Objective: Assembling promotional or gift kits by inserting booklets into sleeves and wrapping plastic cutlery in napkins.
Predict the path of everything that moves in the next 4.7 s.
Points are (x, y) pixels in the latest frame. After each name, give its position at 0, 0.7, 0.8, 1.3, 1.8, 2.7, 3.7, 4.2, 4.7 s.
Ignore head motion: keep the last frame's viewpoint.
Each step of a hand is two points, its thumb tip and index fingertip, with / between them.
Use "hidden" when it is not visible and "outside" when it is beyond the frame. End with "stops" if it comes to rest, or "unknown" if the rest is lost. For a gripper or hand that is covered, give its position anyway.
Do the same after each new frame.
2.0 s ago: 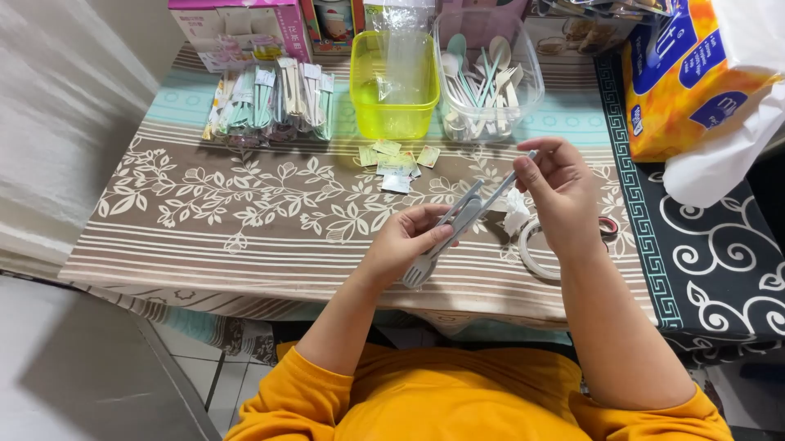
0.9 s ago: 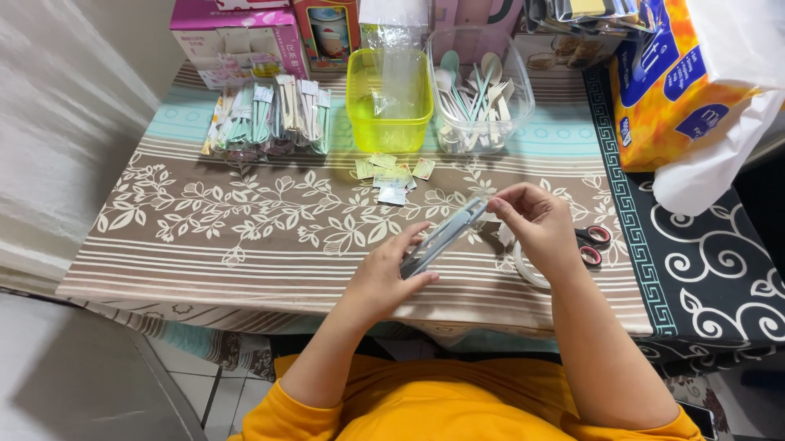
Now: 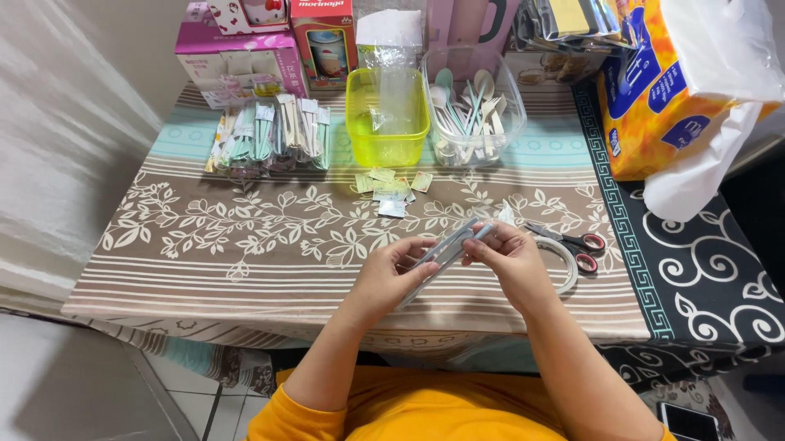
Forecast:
clear sleeve of blue-gray cutlery: (438, 258) (424, 253) (419, 254) (400, 253) (403, 251) (409, 253) (406, 258) stops
small white paper label: hidden hidden hidden hidden (386, 186) (496, 248) (485, 256) (479, 253) (474, 251)
left hand: (439, 267)/(438, 247) (412, 266)/(412, 244) (396, 265)/(397, 239) (367, 210)/(371, 197) (376, 188)/(377, 184) (427, 260)/(428, 241) (423, 268)/(424, 249) stops
right hand: (468, 243)/(469, 231) (473, 234)/(472, 223) (471, 236)/(470, 225) (459, 246)/(459, 236) (463, 248)/(462, 238) (509, 253)/(502, 238) (502, 255)/(494, 240) (497, 249)/(489, 234) (491, 249)/(482, 234)

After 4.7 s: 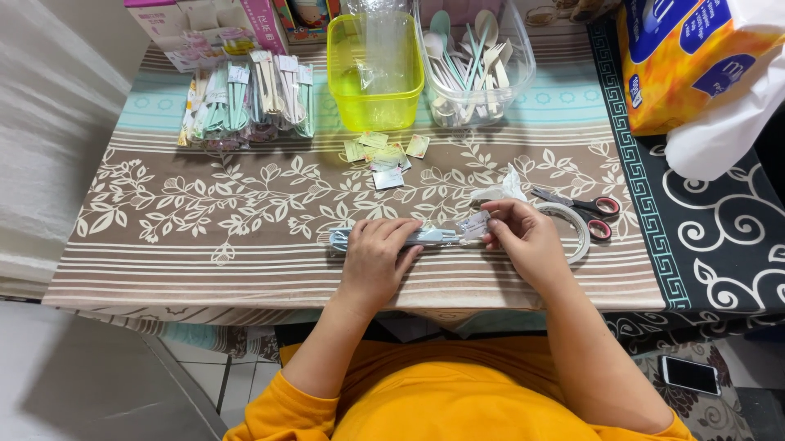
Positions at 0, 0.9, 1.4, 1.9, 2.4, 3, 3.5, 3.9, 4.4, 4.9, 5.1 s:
clear sleeve of blue-gray cutlery: (400, 238) (399, 242) (423, 234) (424, 223) (422, 242) (413, 257) (404, 257) (403, 254) stops
small white paper label: (475, 225) (454, 234) (461, 207) (452, 206) (435, 212) (426, 224) hidden hidden hidden hidden hidden
left hand: (421, 249)/(419, 224) (416, 242)/(415, 227) (440, 234)/(440, 210) (450, 226)/(444, 194) (443, 227)/(433, 199) (432, 233)/(431, 207) (424, 226)/(418, 205) (416, 212)/(410, 197) (426, 217)/(420, 194) (425, 208)/(419, 197) (420, 202)/(416, 195)
right hand: (494, 223)/(484, 206) (471, 235)/(475, 228) (480, 195)/(479, 183) (467, 194)/(464, 183) (452, 209)/(453, 194) (440, 223)/(435, 206) (430, 221)/(423, 200) (431, 216)/(428, 190) (438, 206)/(434, 200) (426, 212)/(424, 200) (423, 204)/(422, 186)

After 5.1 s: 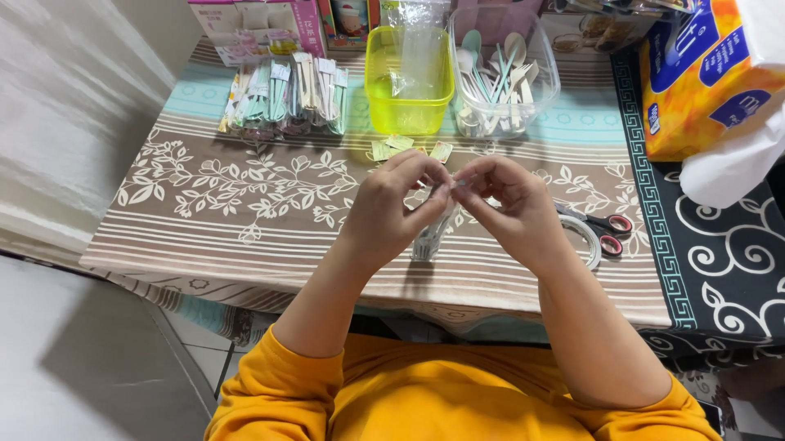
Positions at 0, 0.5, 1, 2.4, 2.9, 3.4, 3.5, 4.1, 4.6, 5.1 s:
clear sleeve of blue-gray cutlery: (433, 229) (434, 211) (442, 213) (405, 228) stops
white tape roll: (572, 244) (572, 244) (572, 244) (504, 257) (488, 266) (491, 291) (490, 291) (487, 303) (487, 304) (486, 309)
left hand: (449, 190)/(445, 184) (414, 170)/(459, 192) (437, 216)/(431, 217) (472, 239)/(490, 226) (469, 266)/(469, 266) (466, 300)/(468, 308) (465, 301)/(466, 312) (474, 319)/(478, 300) (467, 316)/(480, 311) (475, 321)/(484, 314)
right hand: (451, 193)/(451, 176) (475, 184)/(473, 171) (512, 182)/(488, 178) (525, 289)/(516, 286) (524, 295)/(506, 314) (535, 306)/(518, 329) (529, 306)/(513, 333) (516, 313)/(517, 342) (525, 314)/(525, 345) (513, 320)/(518, 347)

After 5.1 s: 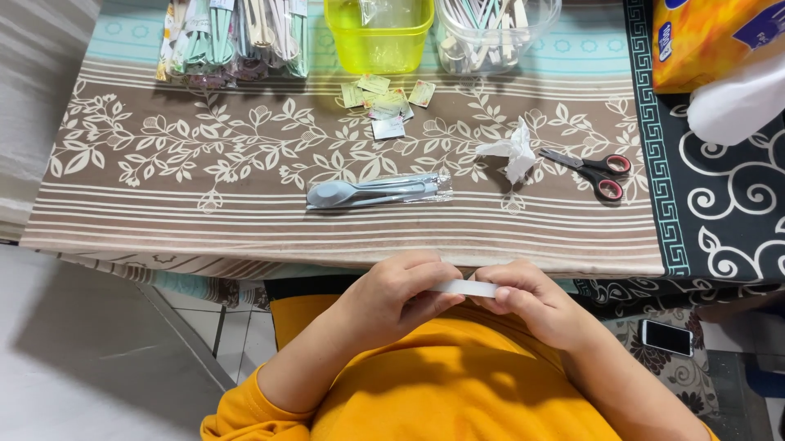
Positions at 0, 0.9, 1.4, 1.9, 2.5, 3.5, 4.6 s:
white tape roll: (466, 289) (468, 287) (468, 226) (455, 264) (459, 250) stops
left hand: (456, 294)/(466, 285) (467, 294)/(472, 282) (484, 294)/(467, 230) (458, 268)/(469, 251) (473, 239)/(469, 235) (475, 246)/(469, 239) (478, 249)/(470, 244)
right hand: (498, 288)/(503, 315) (490, 284)/(495, 313) (499, 243)/(469, 243) (458, 263)/(448, 265) (475, 253)/(466, 267) (481, 254)/(472, 274) (481, 252)/(469, 275)

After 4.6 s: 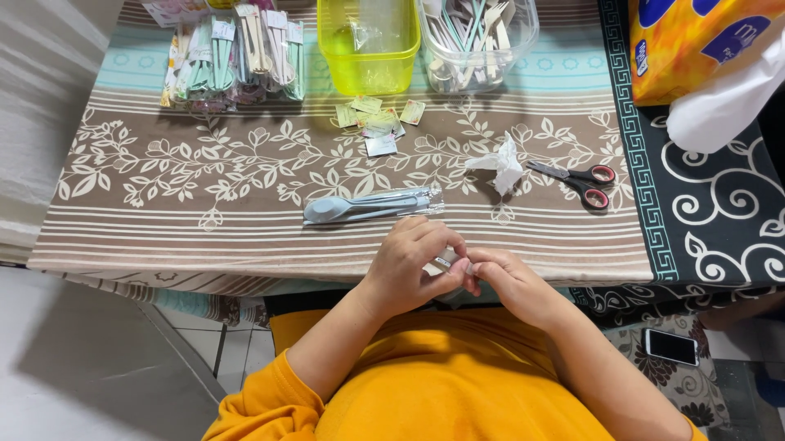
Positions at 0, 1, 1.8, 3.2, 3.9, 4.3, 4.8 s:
white tape roll: (455, 263) (449, 260) (460, 223) (468, 213) (470, 227) stops
black and red scissors: (575, 181) (575, 181) (575, 181) (575, 181) (595, 190) (572, 210) (530, 220)
left hand: (469, 259)/(462, 255) (461, 252)/(455, 244) (459, 228)/(453, 229) (468, 197)/(461, 195) (464, 195)/(466, 200) (475, 240)/(470, 203) (469, 247)/(470, 204)
right hand: (474, 263)/(463, 285) (471, 263)/(457, 283) (459, 250)/(444, 251) (471, 222)/(453, 228) (599, 203)/(614, 192) (587, 232)/(584, 221) (555, 252)/(559, 217)

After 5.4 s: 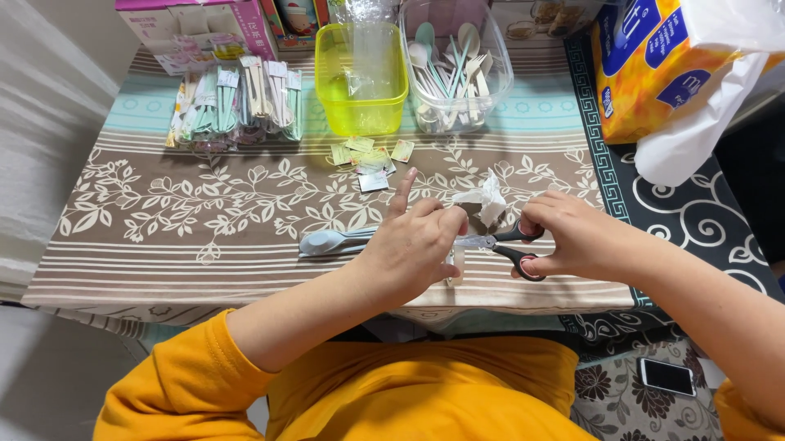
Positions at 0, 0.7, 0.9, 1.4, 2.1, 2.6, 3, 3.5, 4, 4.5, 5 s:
clear sleeve of blue-gray cutlery: (353, 241) (353, 241) (353, 241) (353, 241) (353, 241) (353, 241) (370, 238) (430, 212) (423, 233) (421, 239) (421, 244)
white tape roll: (455, 258) (455, 257) (448, 246) (468, 231) (472, 217) (492, 185) stops
black and red scissors: (499, 244) (507, 242) (549, 211) (568, 207) (582, 208) stops
left hand: (453, 272)/(456, 234) (458, 273)/(455, 224) (460, 259)/(440, 208) (479, 230)/(447, 186) (467, 209)/(441, 176) (452, 257)/(450, 217) (393, 249)/(383, 197) (425, 233)/(423, 213) (430, 206)/(424, 188) (429, 204)/(427, 190) (424, 209)/(428, 199)
right hand: (525, 269)/(534, 243) (536, 264)/(540, 238) (555, 240)/(575, 228) (543, 216)/(555, 197) (477, 220)/(487, 177) (464, 218)/(455, 207) (494, 208)/(489, 211) (455, 232)/(487, 177) (440, 217)/(475, 149) (459, 205)/(495, 145) (455, 210)/(491, 147)

